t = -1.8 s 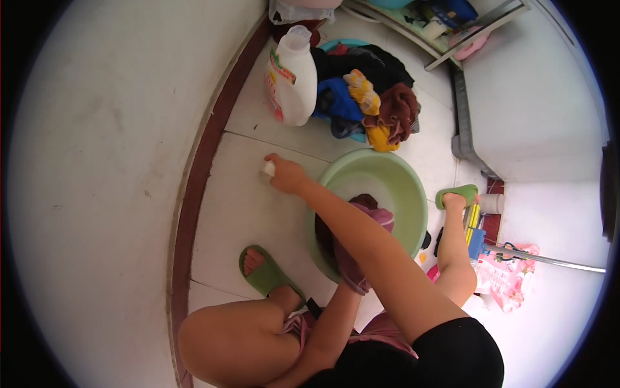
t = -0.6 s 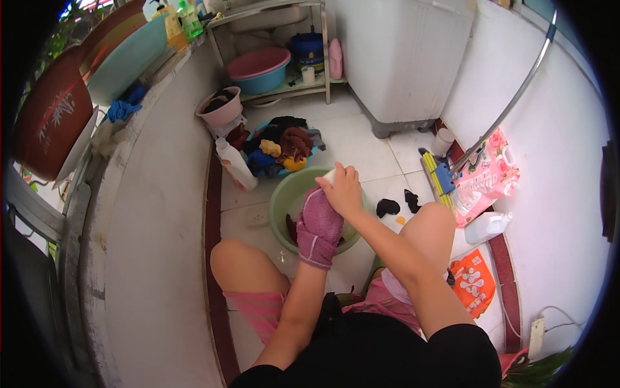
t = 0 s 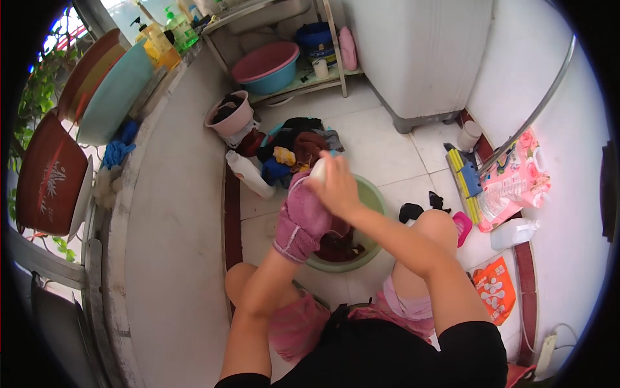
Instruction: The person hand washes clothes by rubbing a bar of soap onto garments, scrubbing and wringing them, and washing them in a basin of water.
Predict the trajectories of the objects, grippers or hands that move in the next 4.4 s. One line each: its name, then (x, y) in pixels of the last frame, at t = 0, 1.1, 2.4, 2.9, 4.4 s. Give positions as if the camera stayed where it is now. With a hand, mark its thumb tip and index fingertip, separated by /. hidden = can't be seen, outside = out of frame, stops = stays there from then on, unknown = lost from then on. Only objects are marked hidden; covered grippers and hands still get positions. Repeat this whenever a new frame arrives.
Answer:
white bar of soap: (319, 172) (359, 173) (375, 157) (353, 179) (335, 216)
pinkish-purple cloth: (302, 219) (340, 192) (335, 174) (314, 200) (306, 218)
left hand: (345, 203)/(340, 181) (329, 206)/(320, 196) (310, 185)/(307, 179) (337, 191)/(338, 178) (321, 196)/(320, 183)
right hand: (310, 186)/(328, 159) (354, 167)/(340, 160) (365, 149)/(360, 136) (330, 181)/(337, 150) (318, 207)/(316, 194)

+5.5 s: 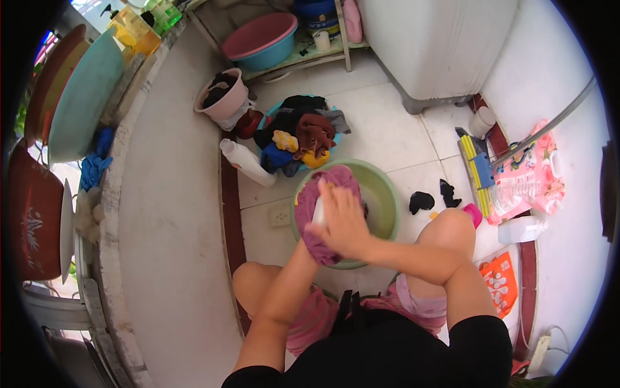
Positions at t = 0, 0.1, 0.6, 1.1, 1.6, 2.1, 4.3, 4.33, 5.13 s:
white bar of soap: (320, 210) (327, 197) (345, 227) (390, 221) (410, 222) (372, 176) (370, 177) (376, 171) (361, 161)
pinkish-purple cloth: (321, 206) (318, 216) (303, 202) (346, 190) (366, 213) (338, 210) (341, 202) (345, 199) (339, 208)
left hand: (321, 209)/(334, 176) (317, 203)/(327, 182) (330, 195)/(330, 186) (296, 178)/(309, 173) (362, 240)/(379, 207) (369, 198)/(362, 173) (367, 189)/(361, 173) (374, 191)/(369, 175) (373, 196)/(368, 176)
right hand: (312, 224)/(329, 179) (307, 210)/(326, 168) (321, 228)/(329, 192) (373, 205)/(354, 195) (402, 204)/(369, 192) (352, 178)/(364, 147) (358, 182)/(348, 151) (357, 178)/(353, 148) (345, 164)/(367, 147)

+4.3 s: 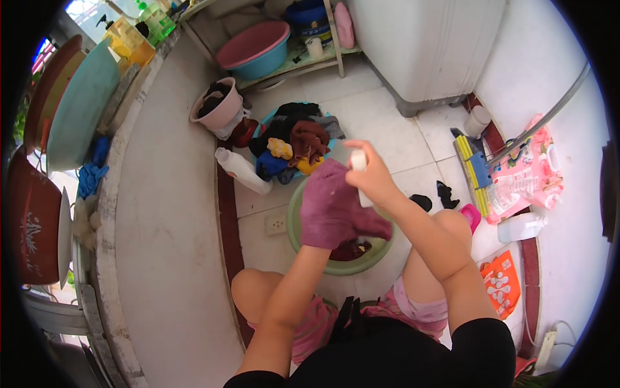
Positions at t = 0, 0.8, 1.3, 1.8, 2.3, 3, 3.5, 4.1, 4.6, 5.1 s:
white bar of soap: (361, 177) (346, 168) (308, 231) (359, 183) (373, 198) (349, 172) (324, 199) (370, 200) (374, 210) (323, 223)
pinkish-purple cloth: (332, 207) (327, 216) (310, 197) (308, 213) (322, 221) (329, 225) (315, 240) (308, 215) (334, 223) (318, 234)
left hand: (361, 196)/(355, 181) (360, 201)/(353, 182) (311, 198)/(329, 181) (335, 200)/(328, 166) (353, 211)/(340, 184) (353, 203)/(354, 183) (336, 207)/(347, 186) (333, 202)/(329, 179) (353, 208)/(347, 191) (326, 214)/(326, 188)
right hand: (343, 184)/(338, 155) (330, 172)/(352, 153) (298, 238)/(310, 189) (345, 173)/(332, 167) (366, 206)/(340, 187) (337, 183)/(350, 159) (314, 215)/(329, 177) (355, 197)/(336, 186) (366, 210)/(327, 190) (321, 218)/(320, 192)

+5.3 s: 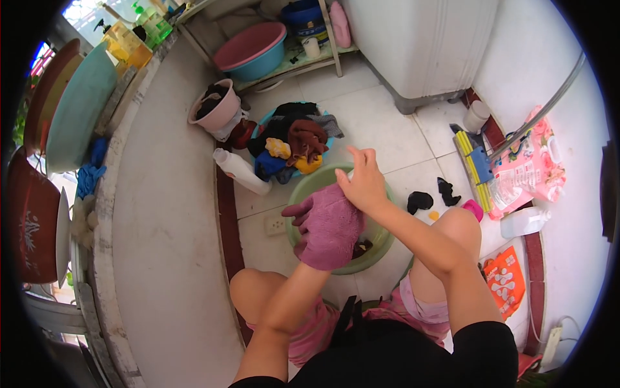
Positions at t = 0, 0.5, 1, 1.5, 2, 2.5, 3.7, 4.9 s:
white bar of soap: (351, 176) (313, 233) (352, 201) (331, 180) (330, 186) (351, 189) (341, 168) hidden
pinkish-purple cloth: (328, 226) (310, 238) (324, 245) (325, 234) (317, 232) (302, 217) (336, 231) (309, 215)
left hand: (342, 210)/(339, 194) (317, 229)/(309, 213) (366, 207)/(361, 182) (328, 204)/(337, 187) (347, 210)/(343, 192) (344, 198)/(325, 170) (352, 211)/(351, 189) (344, 202)/(341, 184)
right hand: (334, 180)/(342, 155) (312, 224)/(302, 204) (313, 234)/(300, 214) (324, 195)/(332, 173) (320, 200)/(330, 178) (351, 167)/(331, 183) (326, 184)/(337, 159) (332, 184)/(316, 190)

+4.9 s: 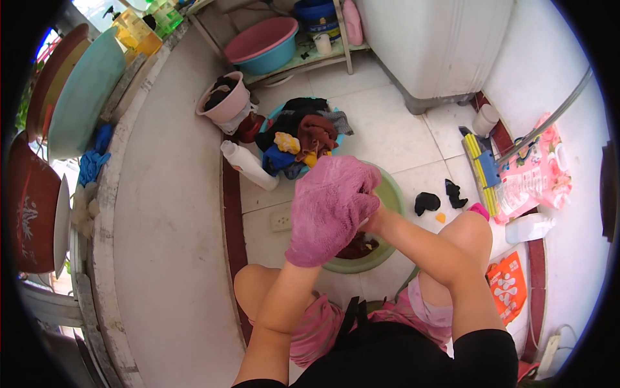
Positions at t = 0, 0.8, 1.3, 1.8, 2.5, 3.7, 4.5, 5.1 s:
white bar of soap: hidden (326, 227) (341, 200) (367, 163) hidden (277, 217) stops
pinkish-purple cloth: (329, 207) (337, 196) (330, 223) (355, 228) (337, 261) (351, 248) (345, 248) (364, 233)
left hand: (368, 195)/(367, 177) (332, 198)/(345, 179) (357, 209)/(357, 177) (388, 222)/(391, 205) (347, 243)/(347, 239) (363, 225)/(360, 212) (331, 233)/(347, 221) (354, 219)/(366, 211)
right hand: (353, 178)/(336, 182) (322, 228)/(326, 191) (334, 202)/(347, 170) (356, 166)/(368, 151) (331, 220)/(331, 218) (378, 211)/(365, 217) (337, 270)/(334, 258) (347, 204)/(357, 206)

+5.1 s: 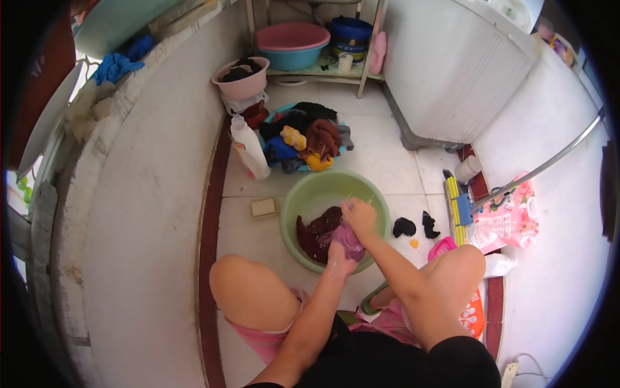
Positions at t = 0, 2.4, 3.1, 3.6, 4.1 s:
pinkish-purple cloth: (347, 240) (343, 241) (348, 242) (354, 228) (342, 240)
right hand: (338, 208)/(345, 213) (336, 214)/(343, 222) (350, 208)/(353, 213) (355, 218)/(360, 212) (339, 219)/(350, 224)

